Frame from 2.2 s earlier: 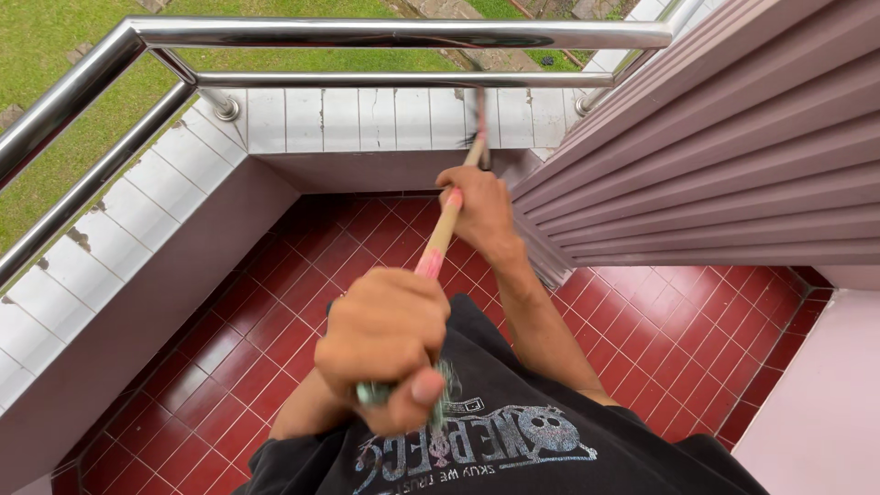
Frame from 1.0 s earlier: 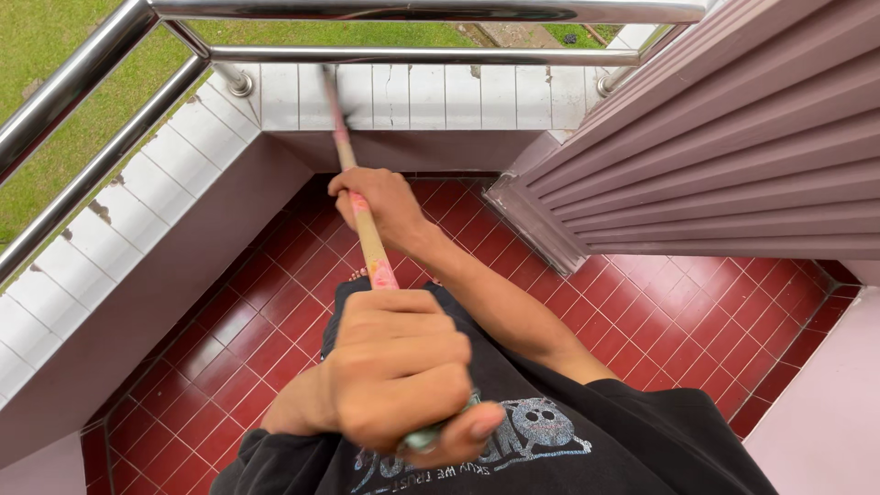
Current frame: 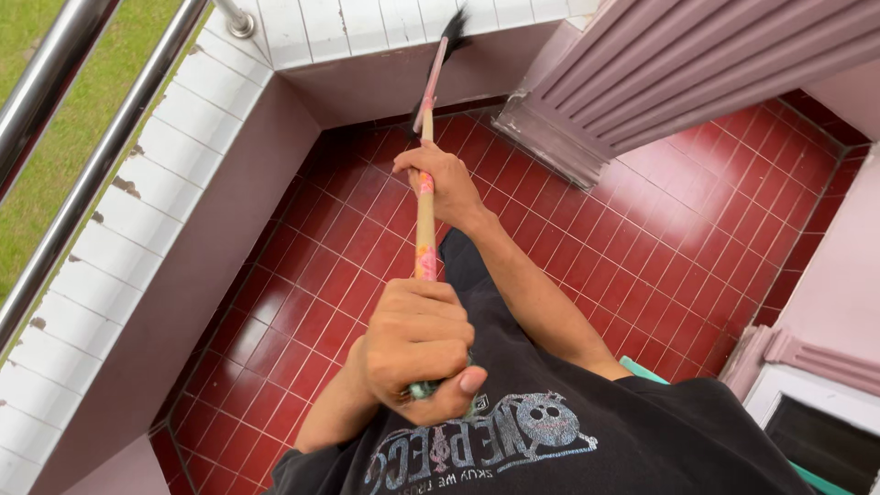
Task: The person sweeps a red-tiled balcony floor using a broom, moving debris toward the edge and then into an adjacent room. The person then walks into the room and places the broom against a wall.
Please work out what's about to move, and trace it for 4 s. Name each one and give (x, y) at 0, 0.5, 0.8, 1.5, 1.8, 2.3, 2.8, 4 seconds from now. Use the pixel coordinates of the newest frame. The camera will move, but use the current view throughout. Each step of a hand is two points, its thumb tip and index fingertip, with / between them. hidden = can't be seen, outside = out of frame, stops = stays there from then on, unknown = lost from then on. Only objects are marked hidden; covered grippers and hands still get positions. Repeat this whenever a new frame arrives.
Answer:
pink and wooden broom with black bristles: (426, 187) (560, 221) (648, 267) (868, 330) outside outside outside outside
left hand: (469, 362)/(424, 370) (566, 302)/(539, 316) (739, 334)/(691, 344) outside outside outside outside outside
right hand: (409, 173)/(399, 170) (542, 202)/(540, 194) (610, 269)/(596, 267) (788, 336)/(788, 322) outside outside outside outside

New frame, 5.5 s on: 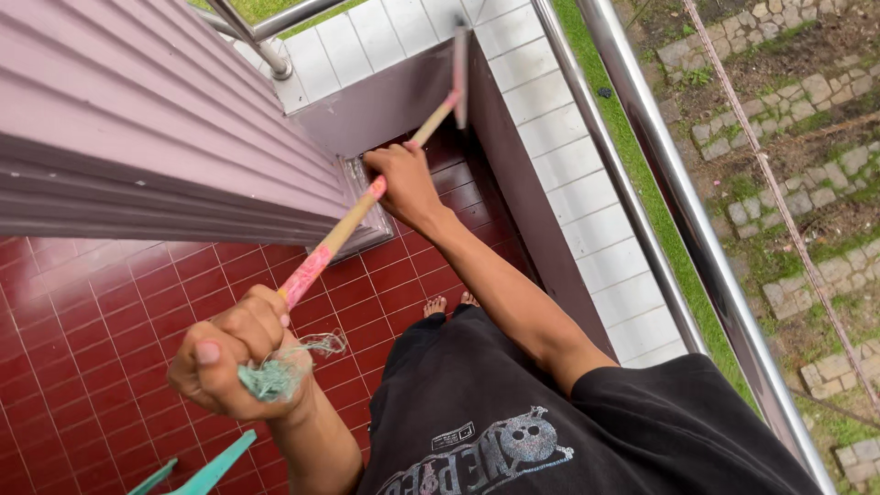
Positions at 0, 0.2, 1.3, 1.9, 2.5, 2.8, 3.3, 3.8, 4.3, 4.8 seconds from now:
pink and wooden broom with black bristles: (375, 191) (449, 221) outside outside outside outside outside outside outside outside
left hand: (204, 335)/(236, 367) (249, 393)/(253, 403) outside outside outside outside outside outside outside outside
right hand: (370, 184)/(377, 179) (441, 207)/(445, 203) (520, 492)/outside outside (273, 456)/(278, 448) outside outside outside outside outside

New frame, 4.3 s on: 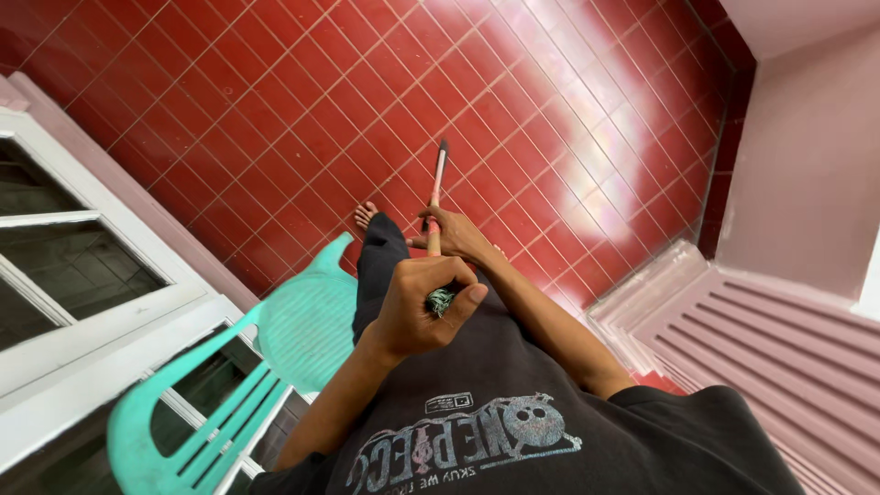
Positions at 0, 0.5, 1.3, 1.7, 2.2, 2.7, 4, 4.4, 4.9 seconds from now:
pink and wooden broom with black bristles: (435, 226) (154, 117) outside (16, 66) outside outside outside outside outside
left hand: (483, 286)/(467, 291) (140, 125)/(143, 143) outside outside outside outside outside outside outside
right hand: (410, 244)/(424, 216) (187, 154)/(208, 148) (26, 137)/(21, 133) (101, 109)/(98, 100) (38, 126)/(31, 117) (38, 114)/(34, 105) outside outside outside

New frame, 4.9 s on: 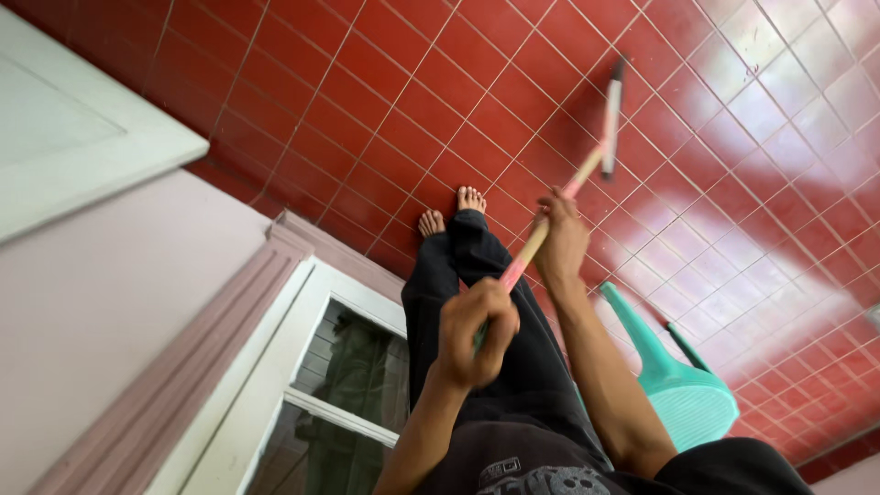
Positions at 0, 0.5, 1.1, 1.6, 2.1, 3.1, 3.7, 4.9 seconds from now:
pink and wooden broom with black bristles: (557, 209) (568, 111) (637, 12) (846, 135) outside outside outside outside
left hand: (511, 308)/(506, 323) (595, 225)/(575, 239) (808, 209)/(770, 215) outside/(866, 151) outside outside outside outside
right hand: (542, 214)/(541, 205) (526, 140)/(526, 129) (548, 51)/(555, 26) (773, 142)/(774, 135) (832, 19)/outside outside outside outside

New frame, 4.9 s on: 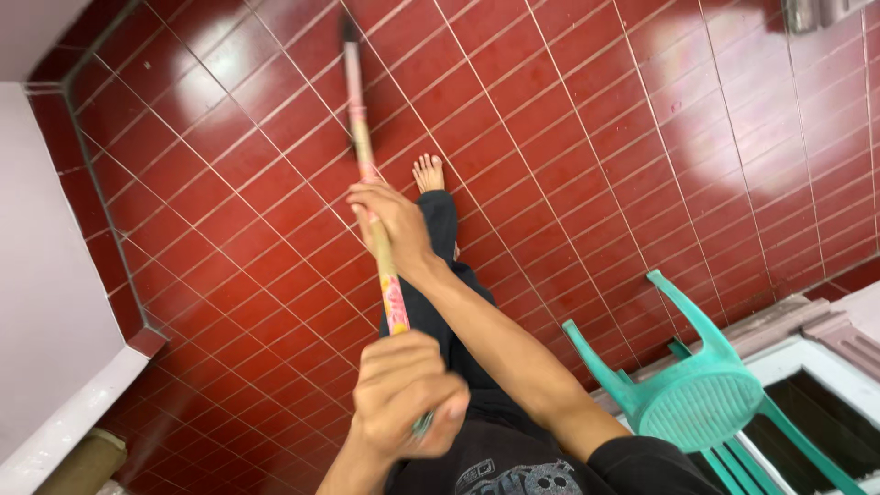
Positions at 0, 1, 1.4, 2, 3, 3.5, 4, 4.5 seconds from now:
pink and wooden broom with black bristles: (374, 206) (647, 133) (826, 188) (817, 264) (821, 345) outside outside outside
left hand: (469, 383)/(456, 381) outside/(844, 343) outside outside outside outside outside outside
right hand: (358, 205)/(351, 196) (566, 159)/(563, 153) (745, 200)/(743, 196) (733, 269)/(737, 263) (744, 346)/(741, 341) outside outside outside

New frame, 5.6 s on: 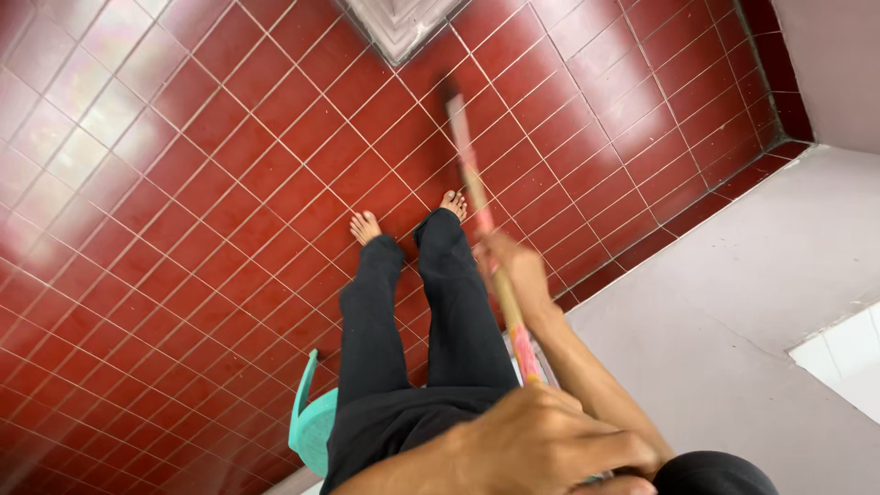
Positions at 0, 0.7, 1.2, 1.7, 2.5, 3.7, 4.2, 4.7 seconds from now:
pink and wooden broom with black bristles: (492, 254) (589, 178) (688, 166) (697, 167) (521, 300) (609, 349) (670, 298) (703, 268)
left hand: (634, 476)/(625, 458) (715, 393)/(718, 388) (797, 236)/(787, 241) (810, 267)/(750, 274) (603, 387)/(573, 385) outside/(589, 494) (731, 379)/(701, 375) (814, 321)/(767, 321)
right hand: (481, 248)/(482, 245) (555, 175)/(554, 174) (633, 184)/(634, 182) (650, 150)/(644, 143) (485, 280)/(480, 272) (568, 331)/(577, 326) (618, 285)/(631, 274) (632, 257)/(631, 248)

